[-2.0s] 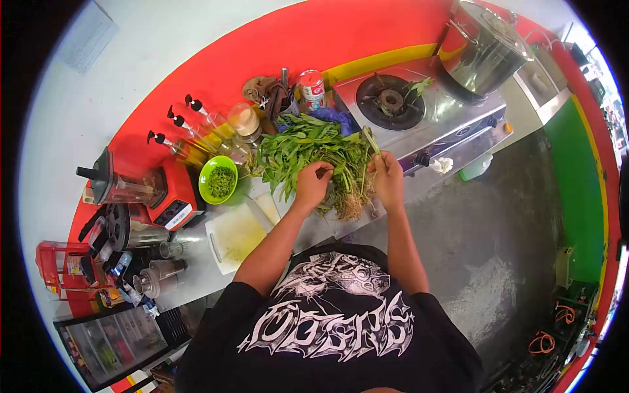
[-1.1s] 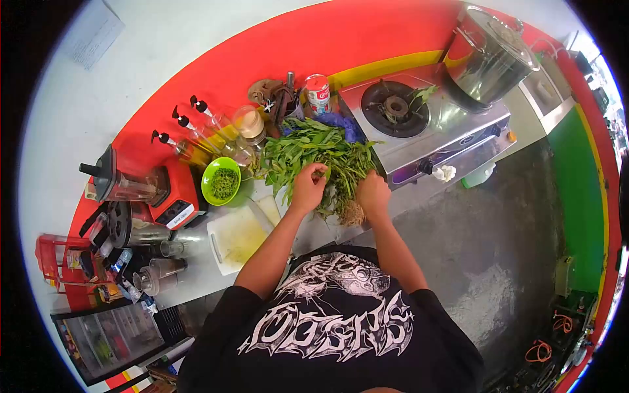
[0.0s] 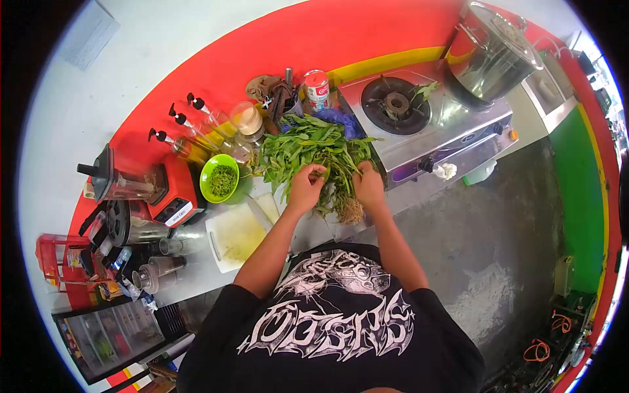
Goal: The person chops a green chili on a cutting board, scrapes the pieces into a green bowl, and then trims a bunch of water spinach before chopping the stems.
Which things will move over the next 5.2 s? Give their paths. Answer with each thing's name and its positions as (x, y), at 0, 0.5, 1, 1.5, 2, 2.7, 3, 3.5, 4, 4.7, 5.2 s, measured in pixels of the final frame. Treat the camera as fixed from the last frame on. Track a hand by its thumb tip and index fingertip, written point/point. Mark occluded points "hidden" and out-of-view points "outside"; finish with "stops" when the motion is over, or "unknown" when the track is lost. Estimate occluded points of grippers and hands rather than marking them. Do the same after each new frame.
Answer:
trimmed water spinach stems: (352, 165) (350, 167) (352, 165) (261, 197) (221, 232) (223, 237) (228, 235) (227, 239) (230, 235) (231, 241) (236, 239)
steel kitchen knife: (261, 216) (261, 216) (261, 216) (261, 216) (261, 216) (253, 219) (259, 218) (263, 219) (268, 231) stops
left hand: (322, 176)/(324, 166) (319, 176)/(321, 167) (318, 183)/(319, 173) (252, 214)/(251, 206) (222, 252)/(219, 244) (221, 242)/(218, 233) (229, 240)/(227, 230) (230, 244)/(227, 234) (244, 236)/(244, 230) (255, 240)/(254, 234) (261, 237)/(260, 235)
right hand: (356, 173)/(360, 167) (357, 171)/(358, 163) (356, 172)/(357, 165) (266, 203)/(267, 195) (227, 237)/(227, 230) (258, 236)/(258, 224) (269, 244)/(270, 228) (271, 243)/(274, 228) (273, 253)/(282, 251) stops

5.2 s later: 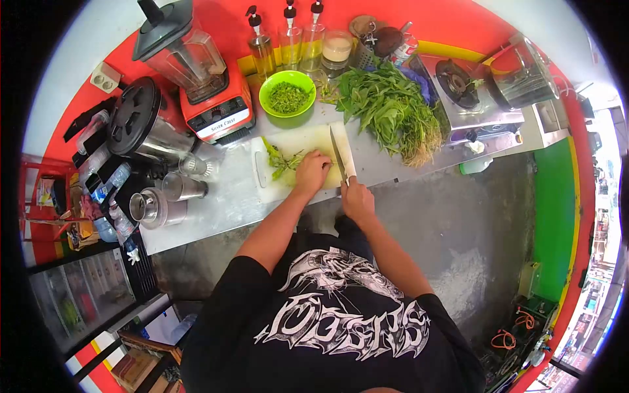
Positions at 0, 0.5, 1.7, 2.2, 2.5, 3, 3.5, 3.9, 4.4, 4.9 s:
steel kitchen knife: (339, 158) (337, 152) (341, 156) (337, 153) (339, 149) (333, 151) (333, 147) (333, 151) (337, 156) (350, 157)
left hand: (331, 162)/(329, 161) (330, 162)/(329, 161) (332, 160)/(331, 157) (329, 161)/(329, 158) (317, 162)/(318, 158) (322, 158)/(323, 154) (322, 157)/(324, 153) (304, 164)/(307, 161) (306, 164)/(306, 159) (330, 162)/(331, 157)
right hand: (343, 180)/(351, 183) (337, 176)/(345, 177) (342, 176)/(351, 178) (336, 173)/(344, 174) (338, 171)/(347, 172) (334, 175)/(343, 176) (331, 169)/(339, 170) (334, 175)/(343, 176) (338, 178)/(345, 177) (348, 180)/(355, 181)

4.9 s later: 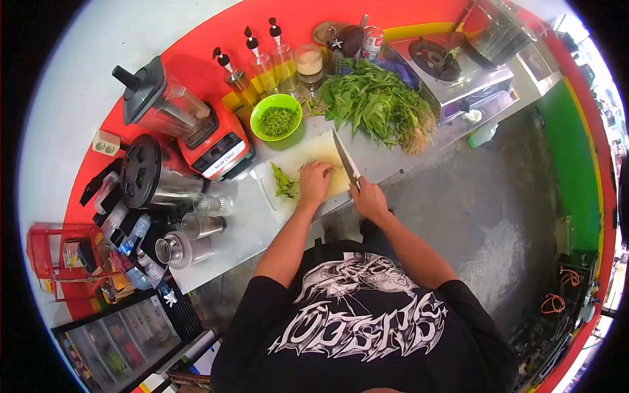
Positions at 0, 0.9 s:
steel kitchen knife: (347, 161) (328, 157)
left hand: (331, 170)/(331, 165) (318, 174)/(319, 171)
right hand: (352, 183)/(359, 182) (337, 179)/(345, 176)

